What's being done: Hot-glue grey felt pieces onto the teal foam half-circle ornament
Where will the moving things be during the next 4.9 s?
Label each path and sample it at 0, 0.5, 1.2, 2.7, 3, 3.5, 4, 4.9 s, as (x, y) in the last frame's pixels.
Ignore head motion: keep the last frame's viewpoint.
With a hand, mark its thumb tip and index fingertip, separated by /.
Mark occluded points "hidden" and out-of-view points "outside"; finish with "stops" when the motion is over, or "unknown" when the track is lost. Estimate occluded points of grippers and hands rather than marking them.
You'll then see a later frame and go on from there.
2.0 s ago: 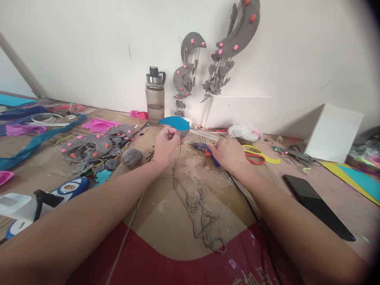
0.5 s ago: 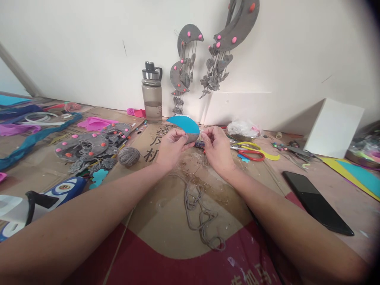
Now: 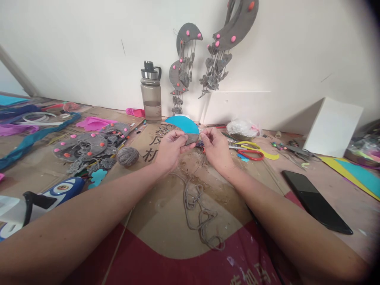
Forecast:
teal foam crescent with grey yarn wrapping: (185, 125) (184, 125) (185, 125) (200, 130) (201, 129) (187, 124) (180, 123) (183, 124)
left hand: (191, 136)/(185, 138) (189, 135)/(187, 137) (188, 135)/(189, 135) (191, 139)/(188, 138) (193, 136)/(190, 137) (180, 131)/(179, 132) (174, 131)/(173, 132) (177, 131)/(177, 132)

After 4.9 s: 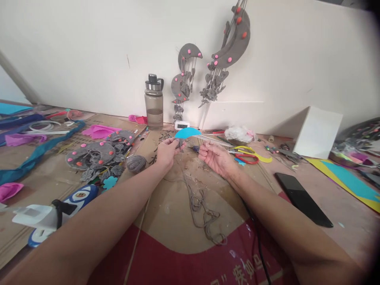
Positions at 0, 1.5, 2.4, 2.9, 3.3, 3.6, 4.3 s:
teal foam crescent with grey yarn wrapping: (186, 133) (175, 128) (187, 134) (188, 135) (189, 136) (190, 137) (192, 138)
blue hot glue gun: (199, 150) (210, 139) (202, 145) (201, 148) (203, 146) (201, 148) (201, 150)
left hand: (180, 139)/(180, 140) (170, 135)/(169, 135) (182, 141)/(182, 141) (183, 142)/(182, 142) stops
right hand: (205, 146)/(208, 147) (208, 149)/(210, 147) (198, 154)/(199, 146) (199, 156)/(198, 151) (200, 155)/(200, 149) (199, 158)/(198, 151) (198, 159)/(197, 152)

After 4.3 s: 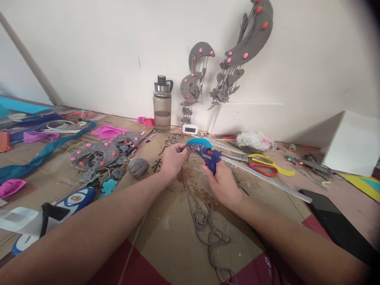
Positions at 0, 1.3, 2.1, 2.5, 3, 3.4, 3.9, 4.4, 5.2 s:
teal foam crescent with grey yarn wrapping: (199, 142) (200, 142) (196, 139) (195, 138) (191, 134) (195, 136) (210, 143) (211, 143) (213, 146)
blue hot glue gun: (209, 156) (210, 157) (211, 155) (212, 155) (216, 150) (213, 156) hidden hidden hidden
left hand: (190, 148)/(191, 148) (191, 148)/(191, 148) (189, 144)/(189, 145) (188, 143)/(187, 143) (184, 141)/(182, 142) (188, 142)/(186, 143) (199, 149)/(198, 147) (201, 147)/(199, 149) (200, 147)/(195, 150)
right hand: (205, 166)/(204, 158) (205, 166)/(205, 161) (206, 165)/(207, 157) (207, 165)/(208, 155) (210, 162)/(211, 155) (214, 161)/(219, 166) (201, 158)/(209, 152) (206, 154)/(207, 156) (211, 152)/(207, 155)

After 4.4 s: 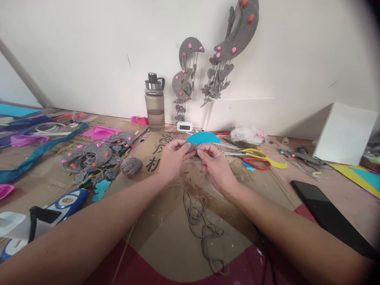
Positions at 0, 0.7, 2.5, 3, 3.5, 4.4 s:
teal foam crescent with grey yarn wrapping: (202, 139) (205, 142) (205, 144) (205, 144) (208, 143) (192, 140)
left hand: (193, 144)/(191, 146) (192, 143)/(188, 147) (189, 147)/(189, 147) (189, 147)/(189, 147) (194, 148)/(189, 148) (197, 153)/(195, 155)

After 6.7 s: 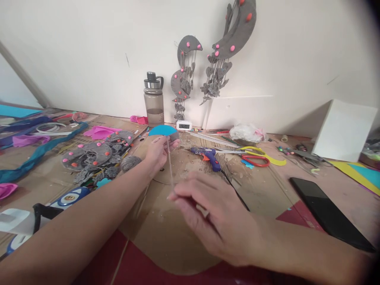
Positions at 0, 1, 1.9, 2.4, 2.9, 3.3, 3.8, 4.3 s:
teal foam crescent with grey yarn wrapping: (163, 131) (161, 129) (167, 129) (172, 131) (176, 132) (175, 131) stops
blue hot glue gun: (208, 155) (209, 156) (213, 137) (206, 143) (203, 146) (203, 145) (205, 145) (207, 144)
loose grey yarn strand: (172, 178) (176, 220) stops
left hand: (170, 137)/(167, 139) (169, 136)/(164, 139) (176, 136)/(172, 139) (180, 137)/(177, 141) (183, 140)/(180, 143) (181, 139)/(179, 141) stops
right hand: (180, 205)/(170, 207) (207, 153)/(211, 156) (210, 150)/(213, 141) (204, 156)/(204, 142) (201, 157)/(201, 145) (201, 157)/(202, 145) (202, 156)/(204, 144) (204, 155)/(206, 144)

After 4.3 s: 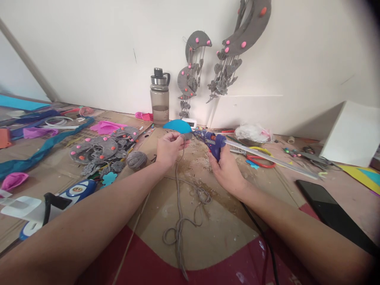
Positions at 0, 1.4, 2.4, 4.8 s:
teal foam crescent with grey yarn wrapping: (179, 127) (182, 128) (191, 132) (191, 132)
blue hot glue gun: (214, 142) (210, 149) (205, 150) hidden
loose grey yarn strand: (180, 219) (182, 215) (186, 215) (187, 212)
left hand: (185, 135)/(182, 138) (187, 136)/(185, 138) (196, 142)/(193, 142) (193, 140)/(193, 142)
right hand: (210, 153)/(212, 142) (214, 149)/(216, 148) (209, 141)/(207, 143) unknown

